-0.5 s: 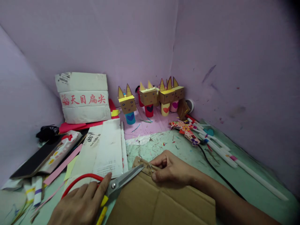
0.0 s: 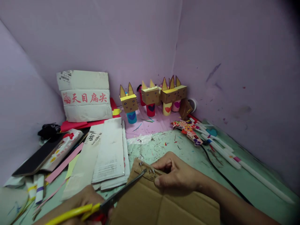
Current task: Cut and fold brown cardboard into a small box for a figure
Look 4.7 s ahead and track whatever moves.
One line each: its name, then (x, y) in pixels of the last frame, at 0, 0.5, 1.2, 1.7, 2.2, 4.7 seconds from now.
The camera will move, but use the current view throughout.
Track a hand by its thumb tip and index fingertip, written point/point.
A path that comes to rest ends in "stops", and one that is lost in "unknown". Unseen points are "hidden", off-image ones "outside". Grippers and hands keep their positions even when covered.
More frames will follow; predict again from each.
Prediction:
scissors with red and yellow handles: hidden (99, 186) (111, 184) hidden hidden (76, 161)
brown cardboard sheet with white labelled back: (163, 205) (160, 203) (164, 207) (163, 210) (160, 206) (140, 199)
right hand: (158, 188)/(149, 191) (156, 180)/(154, 182) (155, 189)/(153, 191) (159, 194)/(144, 193) (156, 181)/(152, 182) (157, 162)/(153, 158)

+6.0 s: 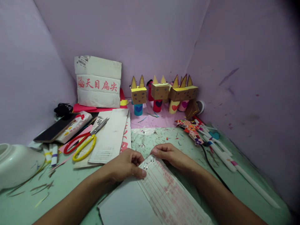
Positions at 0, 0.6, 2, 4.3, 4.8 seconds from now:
scissors with red and yellow handles: (89, 136) (89, 136) (87, 134) hidden (129, 173)
brown cardboard sheet with white labelled back: (149, 201) (149, 201) (148, 189) (157, 193) (156, 201)
left hand: (148, 176)/(143, 171) (147, 176)/(143, 171) (96, 141)/(98, 134) unknown
right hand: (150, 152)/(157, 158) (150, 152)/(157, 158) (150, 154)/(160, 161) (154, 158)/(164, 160) (153, 159)/(163, 163)

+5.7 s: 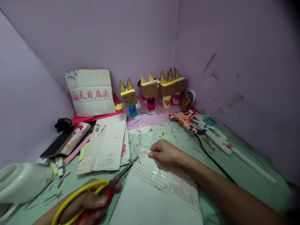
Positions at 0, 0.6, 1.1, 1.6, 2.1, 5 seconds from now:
scissors with red and yellow handles: (109, 186) (111, 183) (108, 171) (108, 175) (108, 178) hidden
brown cardboard sheet with white labelled back: (157, 194) (156, 192) (152, 193) (151, 190) (152, 192) (156, 193)
left hand: (108, 192)/(117, 189) (94, 198)/(113, 173) (114, 176)/(119, 172) unknown

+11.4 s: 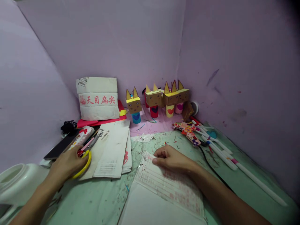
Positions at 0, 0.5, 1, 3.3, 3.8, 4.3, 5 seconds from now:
brown cardboard sheet with white labelled back: (162, 197) (147, 185) (134, 206) hidden hidden (123, 150) (125, 159)
left hand: (88, 153)/(83, 147) (142, 169)/(137, 172) (134, 194)/(128, 188) unknown
right hand: (153, 162)/(163, 164) (151, 150)/(152, 146) (161, 133)/(159, 136) (186, 127)/(184, 125) (150, 138)/(150, 138) (155, 133)/(150, 139) (135, 135)/(131, 134)

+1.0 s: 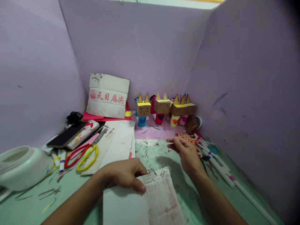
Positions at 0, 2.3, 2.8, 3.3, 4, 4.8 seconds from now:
brown cardboard sheet with white labelled back: (143, 205) hidden hidden (133, 149) (146, 157) (153, 141)
right hand: (171, 139)/(167, 142) (194, 138)/(191, 136) (155, 143)/(155, 142) (168, 138)/(160, 143) (158, 136)/(153, 135) (165, 161)/(166, 148)

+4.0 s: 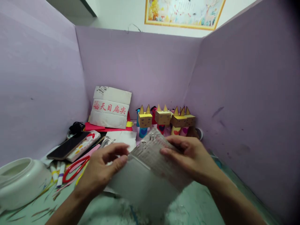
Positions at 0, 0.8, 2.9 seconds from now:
brown cardboard sheet with white labelled back: (150, 172) (156, 154) (187, 153)
left hand: (126, 156)/(126, 152) (141, 162)/(138, 169) outside
right hand: (161, 150)/(156, 148) (169, 176)/(169, 162) (170, 172)/(172, 160)

